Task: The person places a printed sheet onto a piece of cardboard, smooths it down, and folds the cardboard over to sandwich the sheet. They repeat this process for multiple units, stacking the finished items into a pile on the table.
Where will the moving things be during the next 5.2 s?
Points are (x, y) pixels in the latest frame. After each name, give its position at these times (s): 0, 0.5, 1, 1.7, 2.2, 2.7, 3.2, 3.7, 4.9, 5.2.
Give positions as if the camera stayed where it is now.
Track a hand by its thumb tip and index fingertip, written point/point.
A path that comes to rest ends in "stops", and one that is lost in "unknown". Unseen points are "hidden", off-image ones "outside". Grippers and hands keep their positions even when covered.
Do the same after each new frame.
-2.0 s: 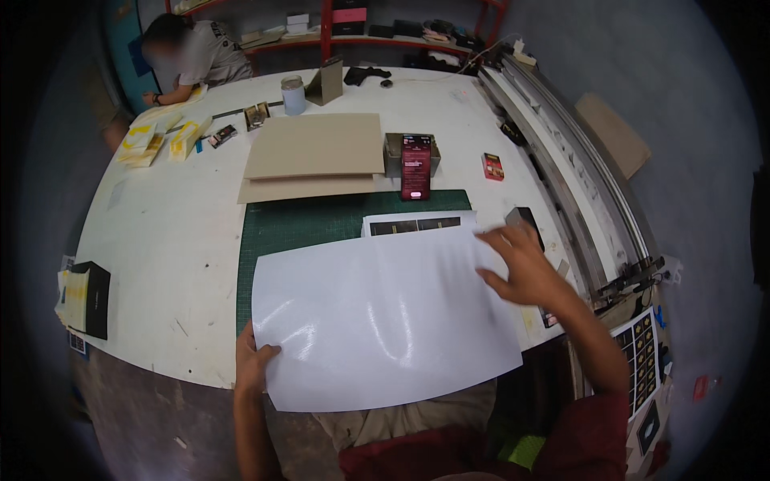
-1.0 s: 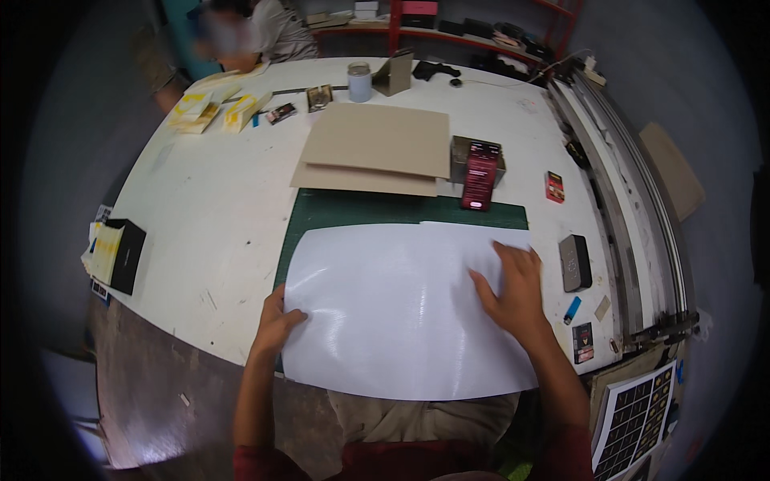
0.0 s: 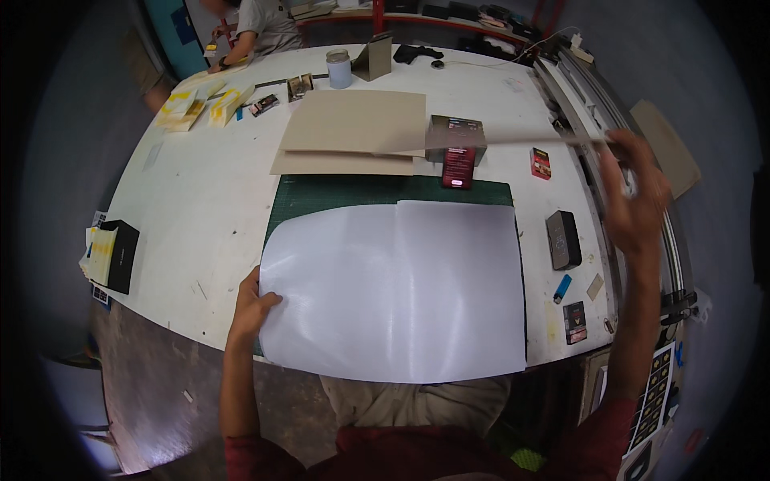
printed sheet with white back: (397, 291) (368, 289) (352, 287) stops
brown cardboard sheet: (505, 139) (497, 264) (460, 285) (463, 282) (474, 280) (468, 279) (468, 284) (467, 282) (475, 281) (473, 280)
right hand: (605, 158)/(608, 134) (556, 230)/(560, 216) (506, 245)/(511, 232) (508, 247)/(513, 235) (519, 248)/(524, 236) (516, 244)/(522, 233) (515, 245)/(522, 235) (511, 247)/(516, 236) (530, 246)/(537, 234) (525, 242)/(532, 230)

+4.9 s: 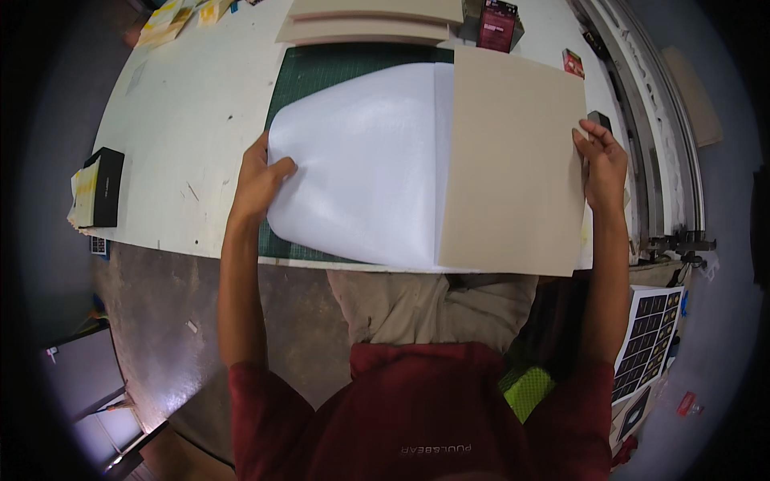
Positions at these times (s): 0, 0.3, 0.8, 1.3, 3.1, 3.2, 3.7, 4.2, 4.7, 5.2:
printed sheet with white back: (379, 166) (377, 169) (374, 167) (375, 168) (407, 170) (515, 156) (509, 167) (517, 159) (514, 161) (507, 163)
brown cardboard sheet: (515, 164) (511, 164) (508, 166) (505, 168) (494, 170) hidden hidden hidden hidden hidden
left hand: (291, 169)/(292, 137) (291, 167)/(291, 136) (290, 167)/(289, 136) (289, 168)/(288, 135) (385, 148)/(385, 105) (488, 196)/(465, 119) (496, 207)/(468, 135) (548, 161)/(539, 111) (574, 147)/(559, 102) (513, 234)/(504, 180)
right hand: (576, 134)/(580, 125) (570, 130)/(574, 120) (563, 131)/(568, 122) (558, 132)/(563, 123) (528, 213)/(531, 194) (545, 223)/(543, 203) (530, 265)/(536, 235) (511, 290)/(531, 245) (510, 286)/(531, 243) (519, 271)/(533, 231)

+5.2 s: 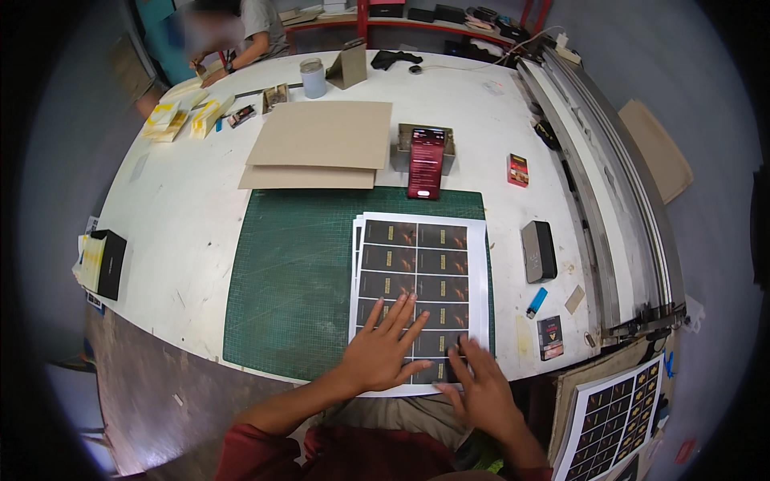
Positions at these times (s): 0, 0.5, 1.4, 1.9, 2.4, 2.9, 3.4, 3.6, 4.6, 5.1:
printed sheet with white back: (614, 421) (614, 421) (614, 421) (614, 421) (618, 419) (588, 429) (588, 444) (569, 473) (711, 234) (633, 217)
left hand: (429, 360)/(424, 313) (432, 355)/(420, 307) (370, 304)/(350, 269) (343, 344)/(322, 296) (439, 401)/(450, 340) (518, 453)/(516, 448) (522, 464)/(522, 458) (505, 465)/(519, 458) (627, 238)/(620, 234) (616, 221)/(609, 217)
right hand: (439, 390)/(455, 354) (443, 338)/(459, 297) (479, 306)/(490, 281) (517, 382)/(544, 355) (562, 459)/(582, 445) (568, 466)/(596, 443) (588, 469)/outside outside (736, 273)/(737, 279) (692, 242)/(697, 262)

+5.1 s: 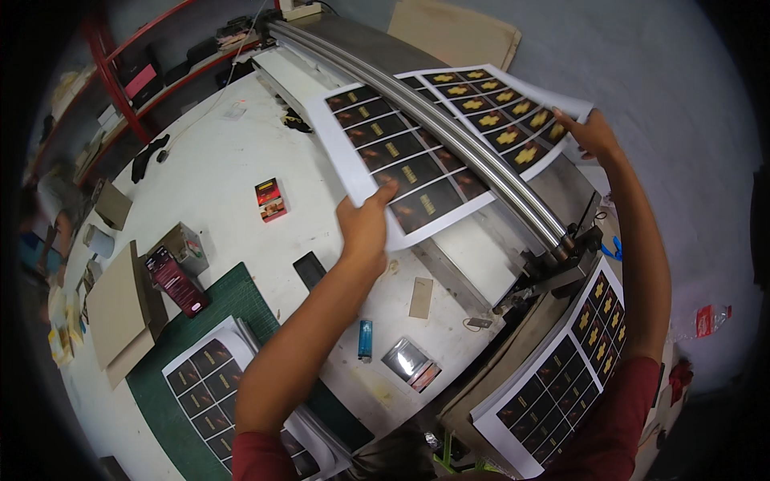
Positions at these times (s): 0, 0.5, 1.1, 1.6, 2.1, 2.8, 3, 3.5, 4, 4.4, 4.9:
printed sheet with white back: (439, 142) (259, 239) (83, 408) (219, 437) (216, 435) (235, 414) (224, 419) (189, 438) stops
brown cardboard sheet: (117, 307) (117, 307) (117, 307) (117, 307) (116, 311) (189, 366) (236, 378) (262, 380) (247, 407) (248, 408) (270, 379)
left hand: (394, 184)/(388, 181) (161, 305)/(177, 292) unknown
right hand: (555, 110)/(579, 127) (455, 260)/(439, 227) unknown

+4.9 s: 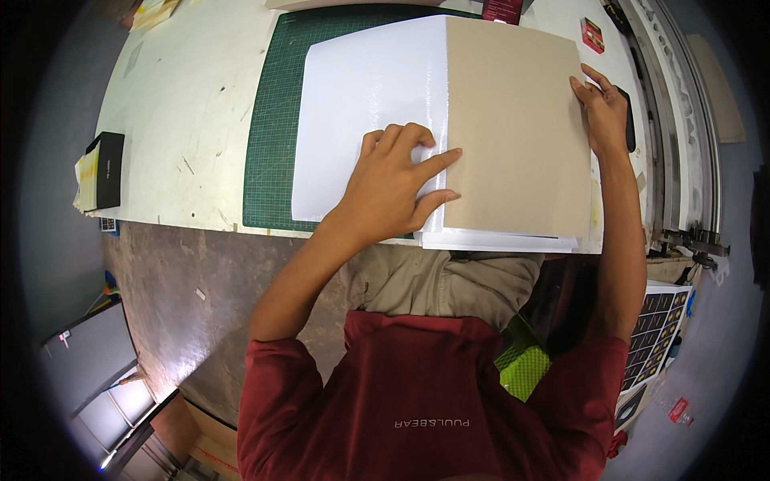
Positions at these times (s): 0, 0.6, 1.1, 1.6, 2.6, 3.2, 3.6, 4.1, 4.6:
printed sheet with white back: (375, 102) (375, 102) (353, 141) (504, 129) (513, 131) (496, 133) (486, 133) (489, 152) (502, 156)
printed sheet with white back: (656, 334) (656, 334) (656, 334) (656, 334) (656, 334) (658, 339) (630, 329) (626, 343) (627, 343)
right hand: (571, 83)/(579, 69) (520, 155)/(524, 139) (537, 157)/(529, 141) (655, 205)/(669, 186) (551, 242)/(560, 220) (604, 358)/(625, 360) (627, 374)/(622, 388) (625, 384)/(612, 395) (622, 380)/(617, 395)

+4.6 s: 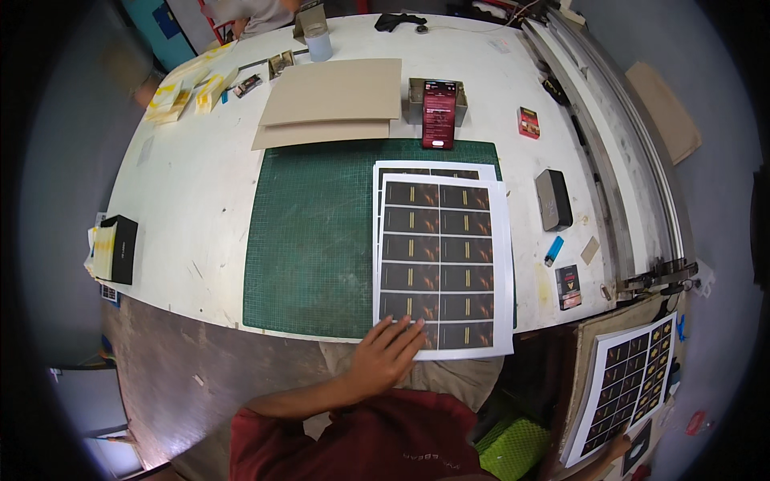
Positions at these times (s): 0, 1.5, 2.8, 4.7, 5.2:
printed sheet with white back: (626, 387) (741, 273) (579, 152) (373, 249) (376, 251)
brown cardboard sheet: (332, 91) (332, 91) (332, 91) (397, 20) (484, 180)
left hand: (412, 360)/(422, 334) (609, 233)/(627, 209) (486, 106)/(469, 98) (275, 235)/(268, 204) (272, 227)/(269, 198)

